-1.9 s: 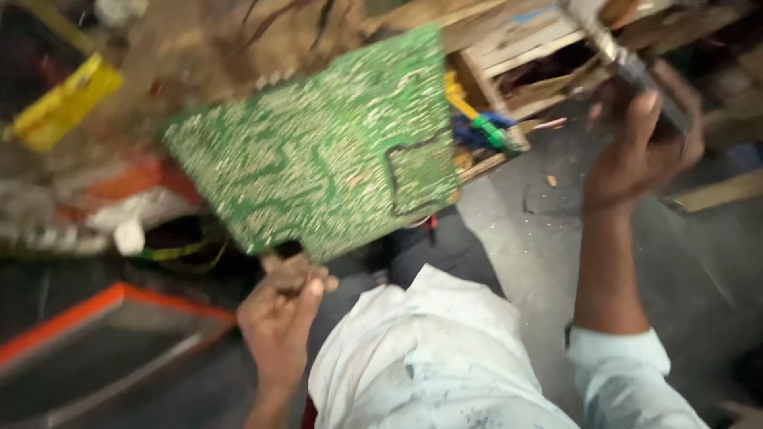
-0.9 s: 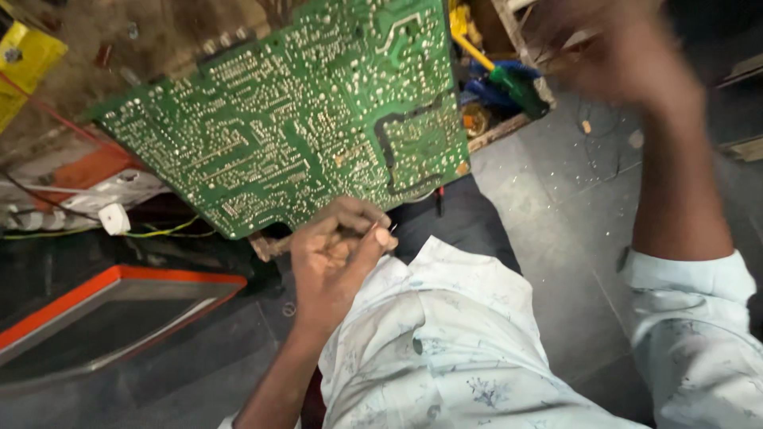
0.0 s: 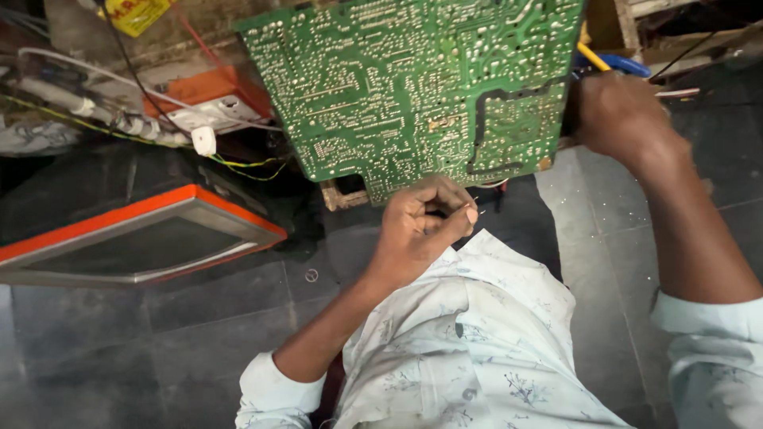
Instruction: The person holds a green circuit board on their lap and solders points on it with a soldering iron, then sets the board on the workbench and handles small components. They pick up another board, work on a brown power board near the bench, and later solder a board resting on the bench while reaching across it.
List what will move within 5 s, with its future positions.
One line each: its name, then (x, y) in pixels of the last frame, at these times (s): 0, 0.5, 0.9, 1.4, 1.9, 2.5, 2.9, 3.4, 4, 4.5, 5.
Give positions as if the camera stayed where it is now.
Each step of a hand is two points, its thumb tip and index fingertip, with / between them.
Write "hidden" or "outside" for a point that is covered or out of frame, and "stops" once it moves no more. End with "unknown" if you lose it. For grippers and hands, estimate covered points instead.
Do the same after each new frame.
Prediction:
small round yellow flux tin: (593, 133) (608, 145) (491, 198) (485, 204) (483, 205) (492, 199) (481, 207) (488, 203) (486, 204) hidden hidden
small red capacitor: (471, 205) (478, 196) (468, 192) (462, 189) (463, 189) (467, 193) (465, 188) (468, 198) (469, 197) (460, 194) (432, 205)
left hand: (472, 215)/(462, 219) (478, 209)/(475, 207) (471, 199)/(470, 198) (465, 198)/(464, 196) (465, 196)/(463, 197) (465, 200)/(462, 205) (465, 195)/(461, 200) (470, 205)/(465, 208) (470, 207)/(465, 207) (460, 201)/(456, 197) (427, 217)/(431, 190)
right hand: (588, 113)/(596, 104) (631, 172)/(639, 164) (516, 216)/(512, 205) (508, 220)/(506, 211) (501, 227)/(501, 219) (507, 218)/(512, 209) (495, 229)/(501, 220) (502, 223)/(507, 216) (500, 222)/(506, 213) outside (612, 46)/(619, 41)

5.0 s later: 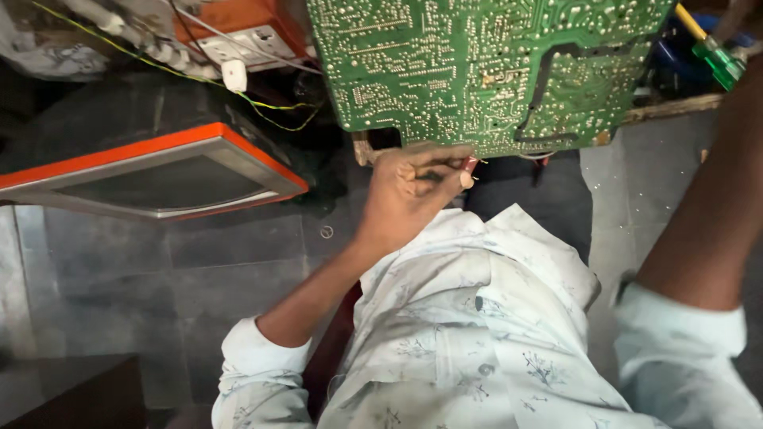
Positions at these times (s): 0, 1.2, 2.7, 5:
small red capacitor: (471, 167) (469, 209) stops
left hand: (464, 179)/(472, 150) (462, 210)/(473, 202) (459, 206)/(466, 193) (471, 214)/(474, 199)
right hand: outside (479, 207)/(480, 202) (483, 204)/(474, 196) (599, 220)/(636, 181)

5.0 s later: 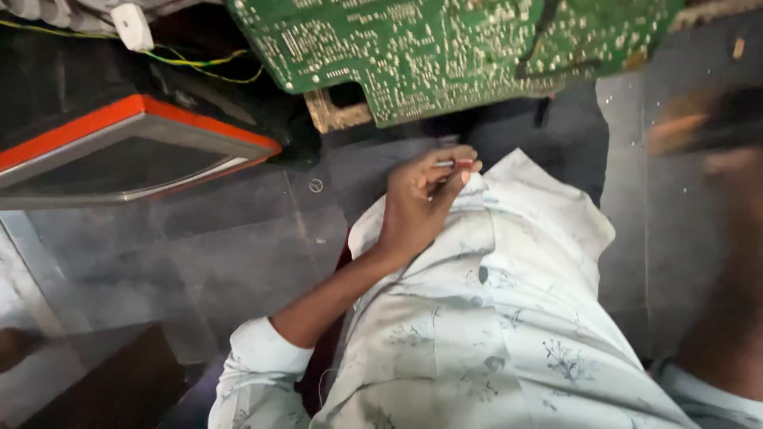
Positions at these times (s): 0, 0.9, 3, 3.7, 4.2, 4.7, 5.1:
large green and brown circuit board: (447, 26) (447, 26) (447, 26) (447, 26) outside outside outside
small red capacitor: (464, 163) (460, 170) hidden outside outside outside outside
black flashlight with orange rim: (703, 125) (522, 197) hidden hidden hidden hidden hidden
left hand: (468, 174)/(470, 154) (459, 181)/(467, 158) (471, 162)/(480, 127) (384, 48)/(334, 7) (275, 14)/outside (285, 14)/outside (268, 9)/outside
right hand: (624, 177)/(678, 128) (516, 222)/(550, 182) outside outside outside outside outside

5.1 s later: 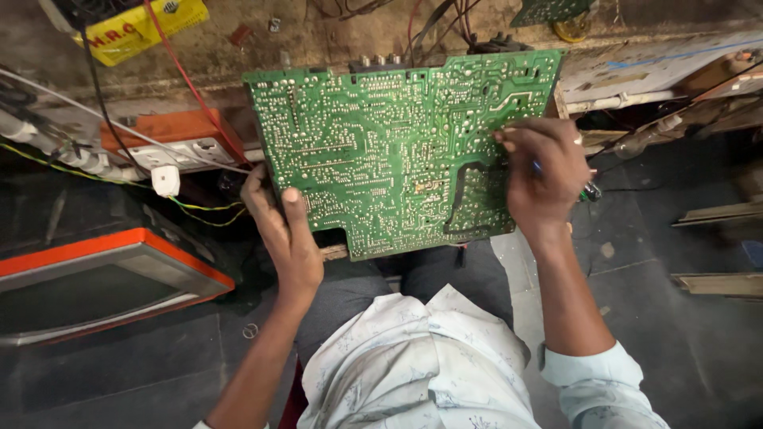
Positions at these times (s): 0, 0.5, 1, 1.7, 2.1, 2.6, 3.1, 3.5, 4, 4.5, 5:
large green and brown circuit board: (401, 155) (395, 153) (392, 156) (418, 152) (422, 153) (389, 169) (475, 182) (461, 185) (418, 169) (418, 168) (421, 179)
small red capacitor: (498, 136) (603, 3) hidden hidden hidden hidden hidden hidden hidden (396, 141) hidden
left hand: (288, 192)/(269, 164) (277, 186)/(272, 163) (276, 190)/(272, 167) (282, 186)/(277, 160) (280, 185)/(282, 161) (292, 232)/(224, 185) (649, 348)/(687, 354) (569, 300)/(571, 285) (534, 249)/(538, 240) (488, 276)/(512, 259) (349, 161)/(358, 130)
right hand: (512, 135)/(514, 132) (619, 16)/(616, 1) (597, 22)/(591, 14) (582, 37)/(586, 21) (580, 47)/(600, 29) (520, 160)/(522, 152) (417, 192)/(396, 191) (461, 248)/(448, 244) (610, 231)/(608, 228) (411, 147)/(404, 133) (396, 129)/(390, 118)

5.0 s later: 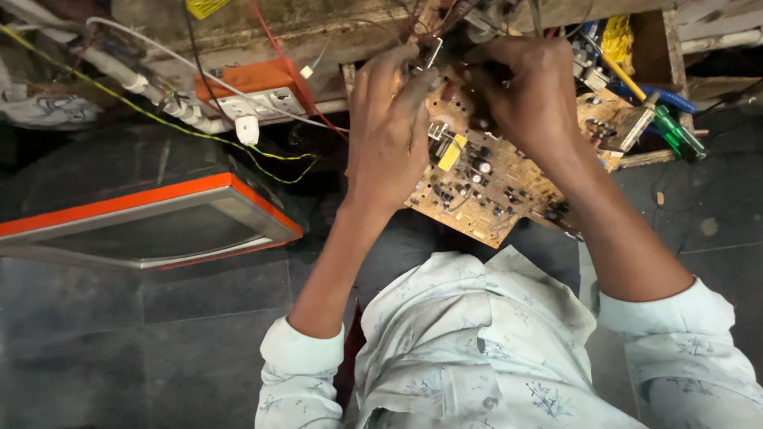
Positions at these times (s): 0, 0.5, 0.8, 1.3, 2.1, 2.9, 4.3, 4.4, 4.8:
large green and brown circuit board: (495, 129) (496, 134) (497, 134) (498, 133) (497, 135) (501, 130) (375, 109) (345, 98) (393, 104)
left hand: (421, 105)/(433, 71) (427, 107)/(442, 67) (428, 108)/(441, 67) (427, 106)/(439, 67) (428, 106)/(434, 69) (495, 140)/(467, 93) (386, 127)/(398, 129) (373, 121)/(390, 121) (397, 124)/(415, 122)
right hand: (473, 70)/(468, 57) (475, 73)/(465, 59) (470, 77)/(466, 67) (473, 82)/(459, 68) (473, 104)/(455, 80) (626, 172)/(638, 154) (605, 145)/(596, 94) (591, 137)/(584, 81) (545, 121)/(566, 72)

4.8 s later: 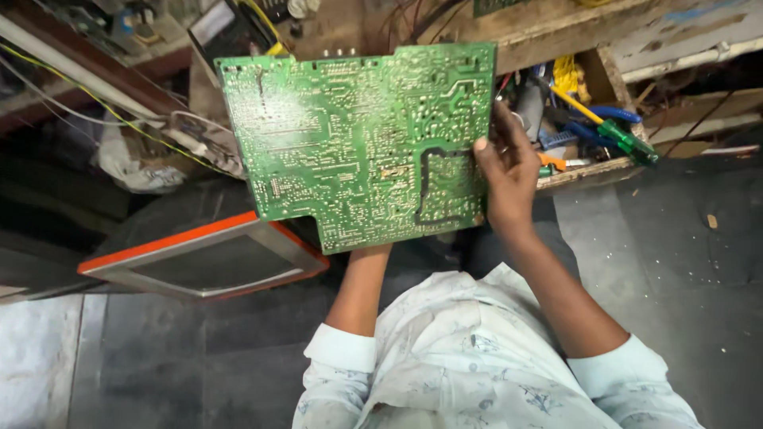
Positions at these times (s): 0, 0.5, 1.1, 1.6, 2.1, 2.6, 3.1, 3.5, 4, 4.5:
large green and brown circuit board: (370, 143) (381, 155) (391, 160) (392, 161) (392, 161) (390, 159) (389, 160) (389, 161) (390, 165) (372, 165)
left hand: (383, 159)/(399, 157) (391, 172)/(406, 169) (394, 181)/(409, 175) (394, 179)/(410, 173) (392, 182)/(408, 175) (390, 184)/(406, 176) (388, 187)/(405, 179) (387, 188)/(403, 178) (386, 189)/(402, 180) (346, 234)/(364, 225)
right hand: (476, 141)/(494, 103) (490, 121)/(505, 99) (484, 120)/(501, 100) (490, 118)/(502, 100) (479, 122)/(500, 99) (479, 123)/(498, 100) (486, 124)/(500, 103) (490, 125)/(502, 102) (427, 262)/(413, 244) (415, 249)/(399, 239)

